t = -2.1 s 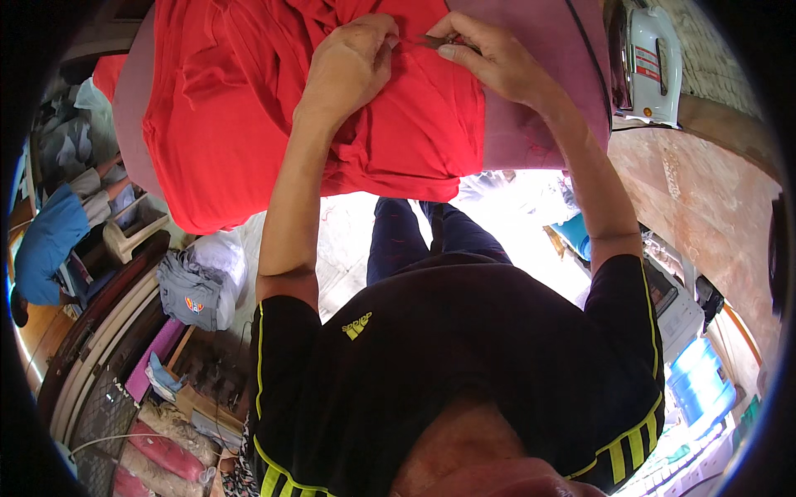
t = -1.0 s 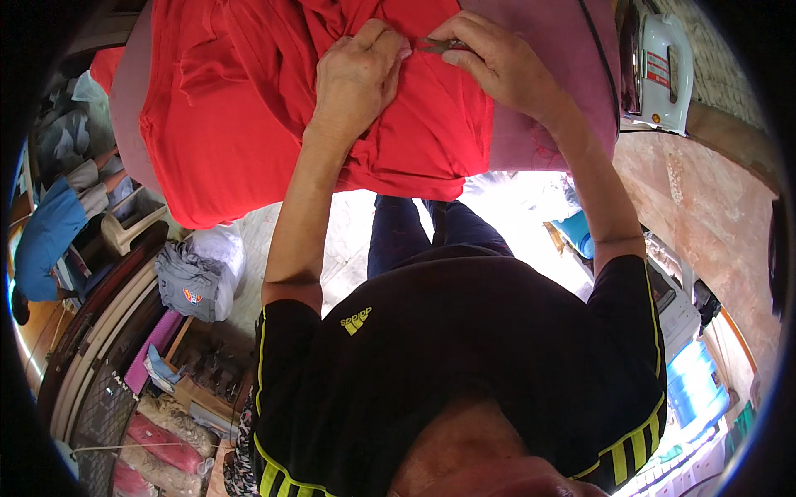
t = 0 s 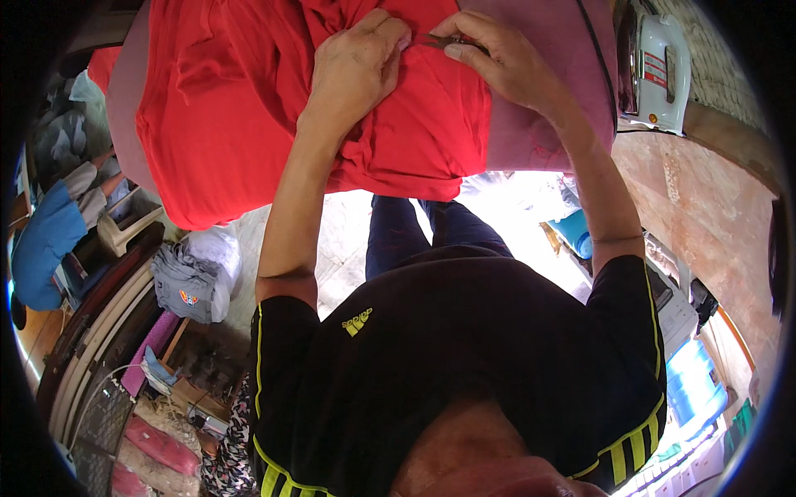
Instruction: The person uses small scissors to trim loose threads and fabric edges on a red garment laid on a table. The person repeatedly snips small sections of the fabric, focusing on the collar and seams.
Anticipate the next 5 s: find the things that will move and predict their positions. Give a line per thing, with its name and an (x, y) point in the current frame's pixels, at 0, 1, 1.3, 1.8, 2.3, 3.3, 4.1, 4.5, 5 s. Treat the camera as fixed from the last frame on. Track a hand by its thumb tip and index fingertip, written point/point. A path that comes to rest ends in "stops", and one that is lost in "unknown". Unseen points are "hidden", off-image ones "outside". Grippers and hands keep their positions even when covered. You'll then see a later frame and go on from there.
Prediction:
small metal thread snips: (449, 42) (444, 39) (432, 45) (440, 40) (447, 29) (462, 46) (447, 39) (475, 46) (479, 114)
red garment: (371, 89) (371, 86) (371, 86) (366, 92) (366, 92) (371, 92) (377, 93) (373, 89) (388, 90)
left hand: (395, 43)/(403, 35) (387, 34)/(387, 28) (384, 32)/(386, 29) (342, 58)/(347, 59) (376, 152)/(375, 129) (409, 72)/(414, 62) (401, 93)/(398, 85) (464, 119)/(460, 94) (428, 93)/(428, 97)
right hand: (451, 46)/(440, 33) (444, 47)/(441, 33) (434, 53)/(432, 38) (429, 54)/(426, 34) (429, 48)/(429, 24) (452, 67)/(450, 36) (442, 51)/(441, 36) (477, 66)/(476, 48) (477, 123)/(474, 101)

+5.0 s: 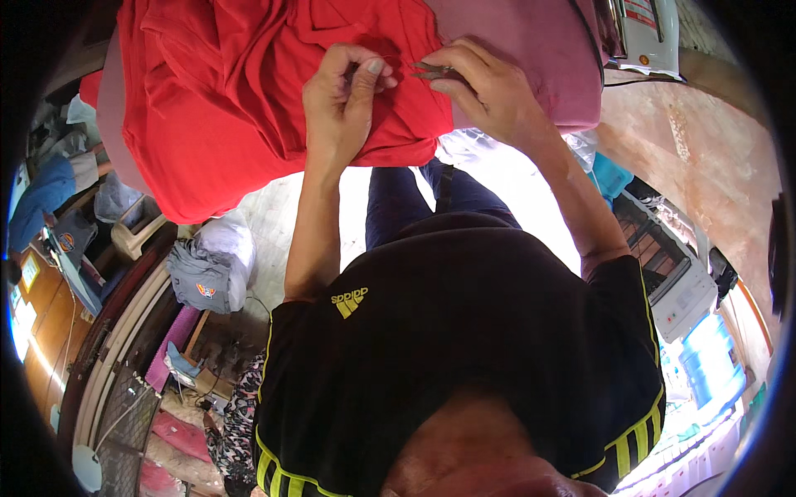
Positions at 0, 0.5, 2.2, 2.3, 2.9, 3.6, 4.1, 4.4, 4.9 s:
small metal thread snips: (438, 72) (457, 45) outside outside (435, 57) (427, 30) (389, 41) (418, 37) (414, 23)
red garment: (338, 65) (327, 71) (309, 61) (310, 58) (317, 58) stops
left hand: (376, 59)/(378, 64) (386, 183)/(385, 183) (328, 56)/(310, 38) (342, 35)/(326, 14) (342, 75)/(347, 63) (362, 46)/(366, 43) (360, 40)/(360, 38) (363, 81)/(349, 73) (378, 46)/(368, 31)
right hand: (437, 82)/(430, 60) (442, 57)/(438, 34) (391, 6)/outside (390, 6)/outside (434, 51)/(408, 40) (424, 43)/(413, 17) (393, 52)/(390, 36) (404, 52)/(396, 25) (386, 34)/(390, 22)

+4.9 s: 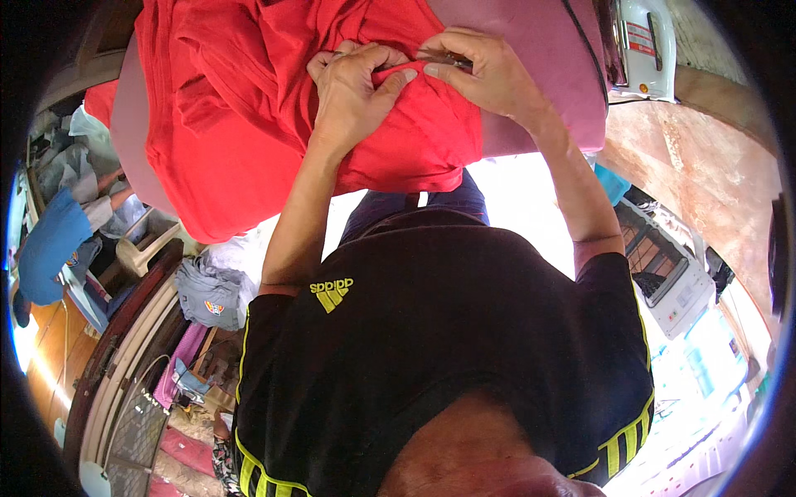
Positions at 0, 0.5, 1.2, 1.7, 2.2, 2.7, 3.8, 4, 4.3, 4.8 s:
small metal thread snips: (448, 58) (442, 48) (432, 58) (438, 59) (431, 73) (431, 70) (445, 53) (443, 50) (471, 59) (459, 85)
left hand: (413, 78)/(403, 62) (409, 75)/(400, 60) (410, 76)/(405, 65) (410, 84)/(398, 74) (410, 91)/(403, 96) (408, 95)/(407, 98) (410, 78)/(398, 77) (413, 79)/(403, 70) (377, 80)/(381, 78) (380, 94)/(376, 82)
right hand: (423, 68)/(426, 56) (440, 51)/(435, 39) (437, 64)/(435, 58) (437, 65)/(433, 58) (435, 78)/(433, 67) (437, 76)/(434, 65) (418, 65)/(417, 53) (428, 52)/(421, 29) (443, 69)/(440, 46) (427, 86)/(425, 74)

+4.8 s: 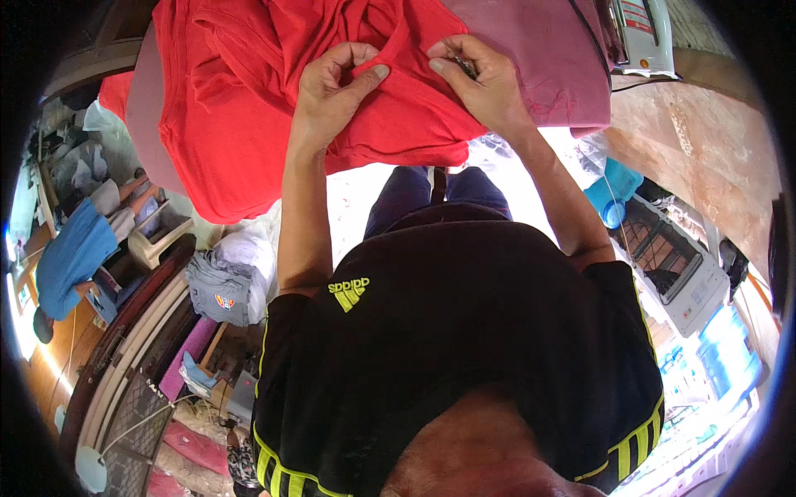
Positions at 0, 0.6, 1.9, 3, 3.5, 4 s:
small metal thread snips: (461, 62) (433, 118) (419, 84) (443, 102) (447, 102) (438, 100)
red garment: (356, 67) (350, 69) (340, 66) (348, 79) stops
left hand: (384, 70)/(381, 60) (379, 85)/(372, 68) (390, 90)/(387, 92) (390, 114)/(386, 107) (378, 110)/(369, 100) (371, 107)/(366, 96)
right hand: (430, 64)/(428, 53) (420, 118)/(416, 99) (418, 92)/(426, 80) (452, 87)/(425, 82) (455, 87)/(420, 84) (438, 94)/(411, 86)

